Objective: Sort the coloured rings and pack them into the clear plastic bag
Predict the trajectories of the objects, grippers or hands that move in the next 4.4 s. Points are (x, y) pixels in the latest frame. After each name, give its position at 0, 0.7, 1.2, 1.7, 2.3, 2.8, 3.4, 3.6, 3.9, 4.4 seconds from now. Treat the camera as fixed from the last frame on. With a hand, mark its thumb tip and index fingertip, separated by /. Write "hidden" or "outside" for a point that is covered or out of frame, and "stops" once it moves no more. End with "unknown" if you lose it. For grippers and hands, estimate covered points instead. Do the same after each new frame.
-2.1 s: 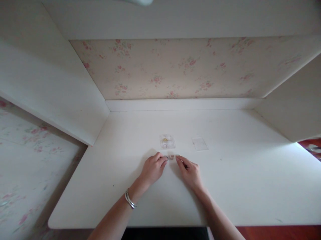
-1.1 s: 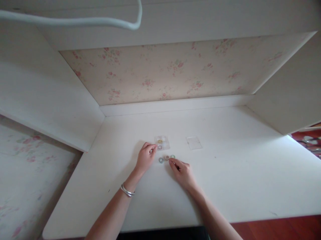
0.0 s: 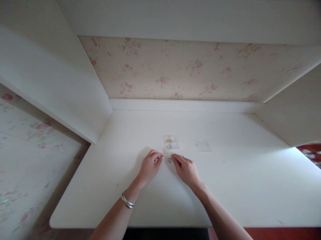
blue ring: (170, 160) (170, 160) (170, 160) (170, 162) (170, 162) (170, 162) hidden hidden hidden (171, 147)
left hand: (162, 157)/(165, 157) (165, 160)/(168, 159) (170, 164)/(172, 164) (172, 153)/(173, 153) (167, 151)/(168, 150) (165, 158)/(167, 157) (170, 166)/(171, 167) (169, 166)/(170, 168) (169, 161)/(169, 163) (171, 146)/(171, 149)
right hand: (174, 159)/(171, 157) (180, 157)/(177, 156) (180, 166)/(175, 164) (181, 166)/(176, 165) (177, 167)/(172, 163) (177, 164)/(173, 164) (175, 147)/(172, 148) (181, 149)/(179, 149) (186, 157)/(183, 156) (182, 161)/(177, 158)

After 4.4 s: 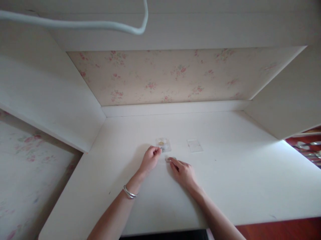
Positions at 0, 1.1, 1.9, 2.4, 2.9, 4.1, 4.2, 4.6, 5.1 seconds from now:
left hand: (161, 149)/(162, 151) (160, 153)/(163, 152) (164, 165)/(166, 165) (168, 163)/(170, 162) (166, 159)/(168, 159) (166, 165)/(168, 164) (166, 166)/(170, 163) (167, 167)/(169, 165) (169, 166)/(171, 163)
right hand: (173, 163)/(169, 160) (173, 164)/(169, 161) (171, 155)/(168, 153) (178, 162)/(174, 159) (177, 163)/(173, 161) (174, 165)/(170, 163) (174, 164)/(170, 161) (169, 154)/(166, 154) (178, 162)/(176, 161)

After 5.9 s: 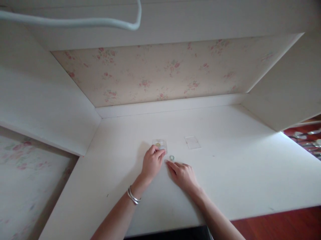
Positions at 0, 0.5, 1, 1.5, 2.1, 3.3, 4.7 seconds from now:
green ring: (172, 158) (172, 158) (172, 158) (172, 158) (172, 158) (172, 158) (164, 144)
left hand: (164, 153)/(166, 152) (161, 160)/(164, 157) (167, 169)/(168, 169) (166, 169)/(166, 171) (164, 151)/(165, 152) (163, 165)/(165, 168) (166, 151)/(167, 152)
right hand: (171, 167)/(166, 163) (172, 167)/(168, 166) (168, 155)/(165, 154) (174, 155)/(172, 154) (176, 162)/(172, 159) (165, 145)/(163, 145) (174, 164)/(172, 163)

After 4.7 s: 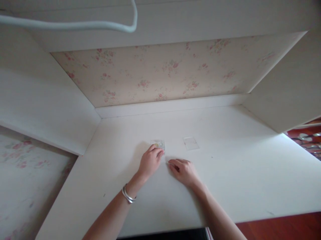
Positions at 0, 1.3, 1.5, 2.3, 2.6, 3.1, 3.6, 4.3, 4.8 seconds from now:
clear plastic lid: (191, 143) (191, 143) (191, 143) (186, 137) (183, 135) (159, 148) (157, 147) stops
left hand: (163, 152)/(164, 152) (145, 154)/(148, 154) (146, 154)/(148, 155) (148, 157)/(153, 151) (148, 157)/(154, 152) (155, 158)/(150, 145) (155, 156)/(153, 145) (153, 154)/(154, 146) (153, 156)/(154, 150)
right hand: (171, 165)/(169, 164) (162, 144)/(161, 145) (169, 142)/(168, 142) (190, 144)/(189, 145) (184, 140)/(182, 140) (167, 144)/(166, 144) (163, 144)/(164, 146) (163, 147)/(161, 142) (164, 147)/(160, 144)

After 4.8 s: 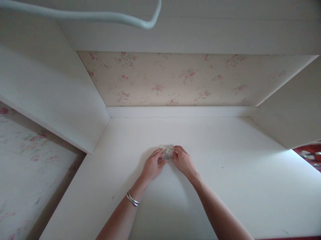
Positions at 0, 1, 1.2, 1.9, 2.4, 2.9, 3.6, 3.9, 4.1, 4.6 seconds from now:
clear plastic box: (168, 153) (168, 158) (168, 160) (223, 146) (225, 148) stops
clear plastic lid: (168, 152) (168, 156) (168, 159) (223, 145) (225, 146) stops
left hand: (165, 161)/(166, 155) (168, 169)/(165, 151) (166, 170)/(165, 150) (168, 165)/(166, 155) (165, 163)/(167, 159) (163, 167)/(167, 163) (163, 166)/(166, 165) stops
right hand: (176, 152)/(171, 149) (174, 163)/(174, 152) (168, 167)/(174, 151) (218, 147)/(223, 141) (204, 149)/(206, 143) (164, 160)/(163, 167) stops

